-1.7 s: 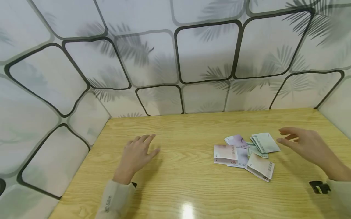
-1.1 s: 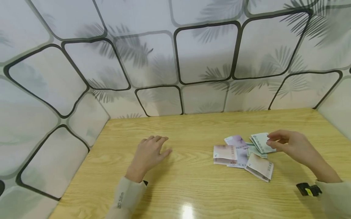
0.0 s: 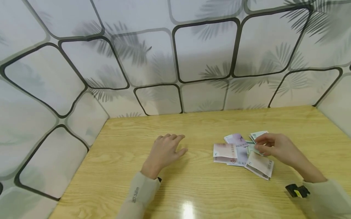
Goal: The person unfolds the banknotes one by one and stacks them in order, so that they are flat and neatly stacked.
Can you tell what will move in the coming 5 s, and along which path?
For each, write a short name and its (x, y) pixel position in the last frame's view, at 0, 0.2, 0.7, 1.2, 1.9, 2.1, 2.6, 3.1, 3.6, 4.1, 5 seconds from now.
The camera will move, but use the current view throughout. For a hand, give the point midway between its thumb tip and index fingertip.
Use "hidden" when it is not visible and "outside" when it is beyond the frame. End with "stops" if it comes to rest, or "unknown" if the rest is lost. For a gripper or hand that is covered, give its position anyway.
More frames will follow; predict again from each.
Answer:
pink 100 banknote: (225, 153) (225, 153) (225, 153) (225, 153) (225, 153) (225, 153) (225, 153) (230, 153) (230, 154) (229, 149) (223, 141)
left hand: (185, 143) (188, 143) (195, 144) (203, 147) (215, 150) (216, 151) (222, 153) (221, 153) (216, 140) (211, 136) (200, 133)
right hand: (253, 145) (252, 147) (248, 149) (243, 153) (241, 155) (240, 156) (240, 156) (240, 156) (238, 155) (241, 153) (244, 141)

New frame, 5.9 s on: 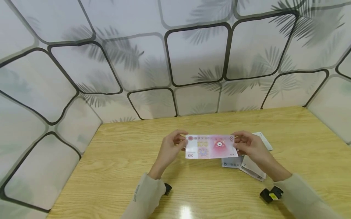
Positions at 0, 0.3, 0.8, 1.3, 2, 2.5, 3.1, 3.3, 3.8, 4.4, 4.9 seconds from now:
pink 100 banknote: (211, 147) (209, 148) (205, 151) (199, 152) (193, 158) (191, 161) (188, 166) (186, 170) (184, 171) stops
left hand: (188, 137) (186, 139) (182, 142) (176, 145) (170, 151) (169, 154) (167, 157) (166, 159) (165, 161) (164, 164) (166, 158)
right hand: (232, 139) (229, 139) (225, 140) (218, 142) (211, 148) (209, 153) (205, 160) (204, 162) (202, 162) (202, 165) (208, 155)

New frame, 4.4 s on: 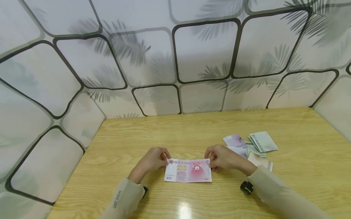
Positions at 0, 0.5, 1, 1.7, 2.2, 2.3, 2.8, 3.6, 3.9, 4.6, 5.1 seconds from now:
brown 20 banknote: (260, 163) (260, 163) (260, 163) (260, 163) (260, 163) (260, 163) (260, 163) (260, 163) (260, 163) (268, 166) (268, 164)
left hand: (168, 162) (170, 155) (182, 149) (194, 149) (202, 151) (204, 151) (212, 154) (225, 156) (230, 158) (232, 160) (232, 161)
right hand: (207, 163) (213, 154) (220, 149) (231, 148) (239, 150) (241, 150) (252, 153) (260, 160) (260, 162) (259, 166) (262, 161)

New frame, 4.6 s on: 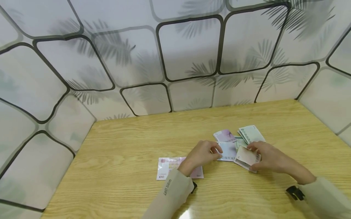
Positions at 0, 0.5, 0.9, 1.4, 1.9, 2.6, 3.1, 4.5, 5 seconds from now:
brown 20 banknote: (247, 159) (247, 157) (249, 153) (254, 162) (246, 166) (242, 154) (236, 144) (226, 138) (221, 138)
left hand: (221, 155) (221, 156) (222, 155) (225, 149) (234, 144) (224, 138) (213, 135) (204, 135) (197, 134)
right hand: (248, 159) (250, 154) (256, 145) (256, 142) (242, 145) (242, 150) (246, 145) (246, 135) (241, 136)

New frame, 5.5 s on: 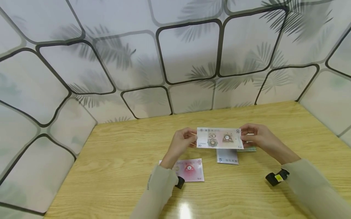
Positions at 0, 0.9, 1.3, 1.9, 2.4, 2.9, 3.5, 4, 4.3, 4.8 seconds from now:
brown 20 banknote: (219, 138) (214, 140) (211, 146) stops
teal green 50 banknote: (249, 133) (249, 133) (249, 133) (249, 133) (252, 135) (249, 128) (237, 128) (235, 129) (238, 129) (235, 128)
left hand: (197, 135) (194, 137) (195, 134) (210, 131) (220, 130) (227, 131) (226, 118) (222, 128) (220, 127) (214, 123)
right hand: (239, 134) (234, 134) (248, 124) (256, 128) (254, 128) (251, 123) (237, 129) (238, 127) (249, 118) (247, 121)

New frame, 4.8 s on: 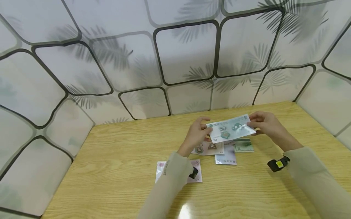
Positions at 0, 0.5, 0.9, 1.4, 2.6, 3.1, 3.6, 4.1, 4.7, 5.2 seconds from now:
teal green 50 banknote: (231, 129) (227, 128) (222, 130) (216, 132) (201, 138) (195, 142) (191, 146) (185, 150) (180, 157) (180, 163)
left hand: (212, 124) (205, 129) (200, 128) (193, 128) (178, 136) (173, 140) (168, 143) (162, 147) (159, 151) (160, 157)
right hand: (245, 121) (244, 123) (241, 125) (236, 129) (221, 134) (214, 136) (209, 139) (203, 142) (198, 149) (198, 155)

